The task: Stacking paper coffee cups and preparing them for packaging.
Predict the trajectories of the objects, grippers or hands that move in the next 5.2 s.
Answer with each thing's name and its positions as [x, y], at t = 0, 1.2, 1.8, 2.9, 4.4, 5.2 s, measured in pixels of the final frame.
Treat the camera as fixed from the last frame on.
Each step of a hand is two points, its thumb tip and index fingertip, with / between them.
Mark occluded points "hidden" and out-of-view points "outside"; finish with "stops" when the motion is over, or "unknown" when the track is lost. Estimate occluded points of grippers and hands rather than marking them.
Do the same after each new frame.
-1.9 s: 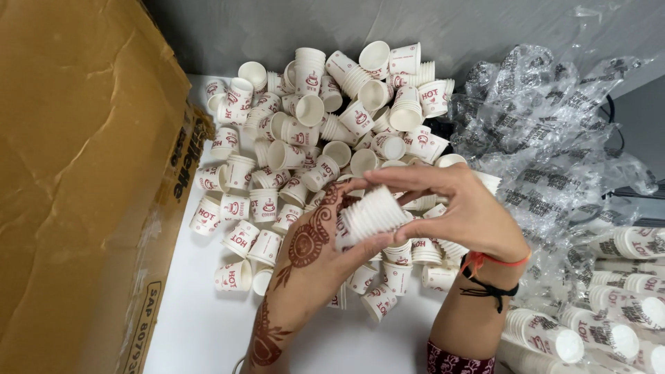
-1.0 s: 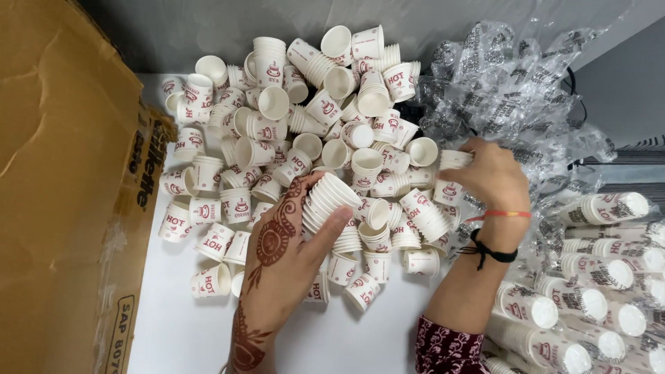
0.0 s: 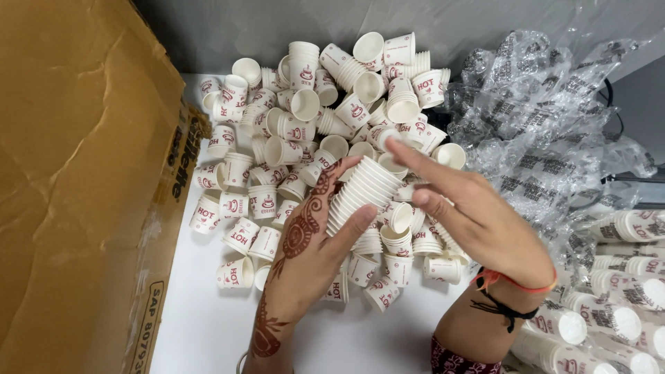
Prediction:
tall stack of white paper cups: [361, 199] [371, 214] [361, 239] [368, 248] [355, 263] [347, 257]
short stack of white paper cups: hidden [431, 179] [387, 195] hidden hidden hidden
clear printed plastic sleeve: hidden hidden hidden [512, 104] [362, 85] [346, 162]
left hand: [373, 207]/[355, 161] [389, 246]/[377, 179] [388, 230]/[363, 169] [394, 216]/[388, 175] [379, 257]/[395, 190] [364, 246]/[374, 187]
right hand: [412, 188]/[396, 140] [444, 197]/[439, 136] [451, 232]/[362, 157] [488, 142]/[521, 103] [418, 174]/[412, 140] [384, 169]/[391, 155]

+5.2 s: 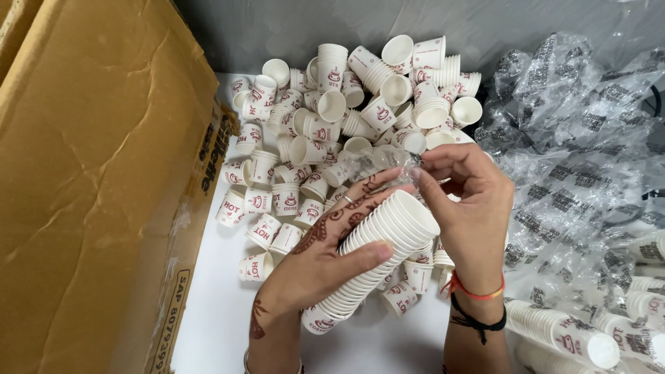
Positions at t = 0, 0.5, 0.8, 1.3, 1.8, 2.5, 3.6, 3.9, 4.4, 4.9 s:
tall stack of white paper cups: [372, 260] [361, 251] [360, 250] [366, 259] [357, 246] [370, 255] [353, 227] [376, 216] [504, 177] [490, 187]
clear printed plastic sleeve: [376, 166] [404, 156] [385, 137] [366, 131] [400, 154] [413, 153] [353, 126] [337, 143] [341, 182] [311, 141]
left hand: [389, 250]/[402, 193] [376, 231]/[382, 177] [365, 220]/[378, 171] [366, 225]/[385, 188] [359, 215]/[378, 171] [381, 233]/[388, 184] [332, 186]/[348, 147] [318, 182]/[328, 147] [329, 185]/[326, 174] [337, 196]/[320, 177]
right hand: [413, 175]/[421, 162] [434, 171]/[440, 163] [408, 199]/[416, 171] [414, 196]/[419, 178] [431, 187]/[434, 186] [457, 194]/[457, 197] [336, 291]/[389, 151] [356, 275]/[419, 144] [472, 229]/[589, 118] [458, 231]/[588, 150]

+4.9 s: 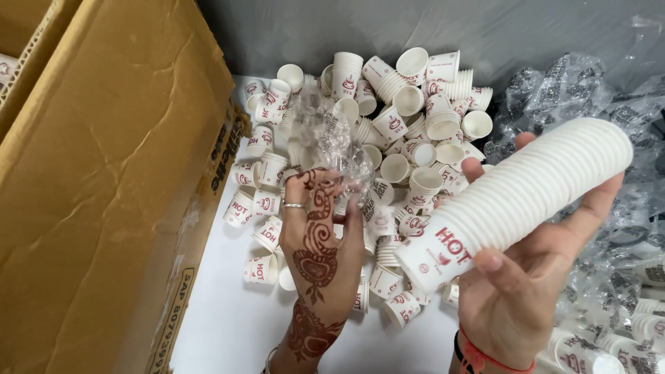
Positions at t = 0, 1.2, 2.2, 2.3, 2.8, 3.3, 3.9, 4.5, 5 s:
tall stack of white paper cups: [516, 203] [503, 176] [543, 181] [527, 182] [500, 183] [406, 179] [382, 183] [363, 189] [390, 190]
clear printed plastic sleeve: [335, 145] [341, 169] [337, 183] [337, 182] [337, 180] [293, 176] [304, 173] [338, 182] [375, 182]
left hand: [357, 202]/[341, 182] [383, 218]/[400, 176] [394, 212]/[399, 182] [383, 211]/[396, 184] [376, 217]/[392, 162] [358, 212]/[360, 149] [358, 212]/[373, 152] [373, 225]/[394, 162] [386, 231]/[417, 172]
right hand: [485, 245]/[617, 170] [440, 201]/[614, 183] [455, 208]/[635, 231] [439, 204]/[627, 232] [427, 201]/[598, 220] [442, 200]/[467, 189] [411, 212]/[434, 196] [393, 230]/[396, 206] [393, 229]/[444, 145]

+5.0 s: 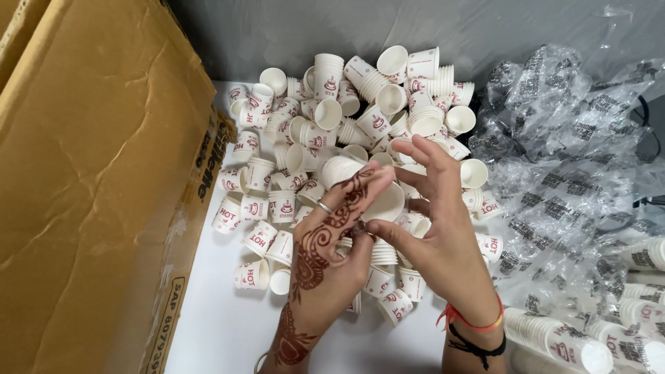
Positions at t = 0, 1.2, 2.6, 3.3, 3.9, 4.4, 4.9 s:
tall stack of white paper cups: [364, 189] [378, 190] [389, 212] [378, 216] [373, 225] [374, 232] [375, 230]
clear printed plastic sleeve: [348, 182] [378, 190] [392, 214] [380, 216] [376, 223] [375, 230] [379, 227]
left hand: [364, 229]/[387, 169] [388, 239]/[419, 200] [408, 242]/[393, 191] [397, 243]/[381, 190] [389, 246]/[386, 201] [401, 260]/[390, 202] [393, 249]/[381, 193]
right hand: [370, 226]/[413, 140] [412, 215]/[409, 173] [428, 225]/[439, 217] [383, 234]/[384, 221] [375, 255]/[373, 237] [350, 276]/[360, 242] [370, 274]/[379, 256]

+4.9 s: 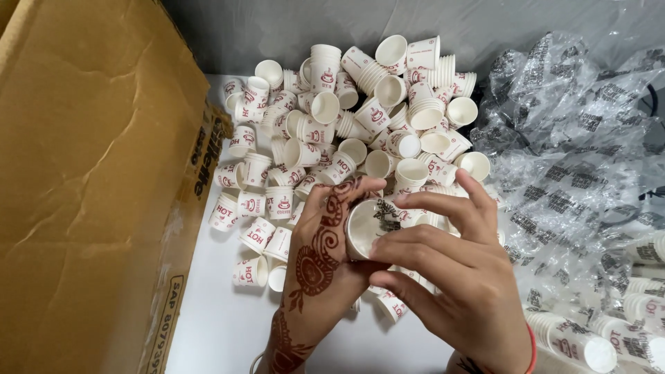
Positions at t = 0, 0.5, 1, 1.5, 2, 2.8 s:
tall stack of white paper cups: [374, 229] [373, 225] [378, 229] [375, 225] [379, 230] [339, 233]
clear printed plastic sleeve: [378, 225] [376, 222] [380, 227] [378, 227] [379, 230] [344, 235]
left hand: [393, 247]/[380, 190] [394, 248]/[373, 181] [392, 246]/[379, 177] [412, 254]/[376, 169] [401, 253]/[396, 194] [249, 192]/[268, 176]
right hand: [369, 273]/[379, 256] [373, 261]/[382, 241] [376, 262]/[371, 246] [383, 261]/[389, 221] [354, 300]/[362, 236] [414, 314]/[447, 190]

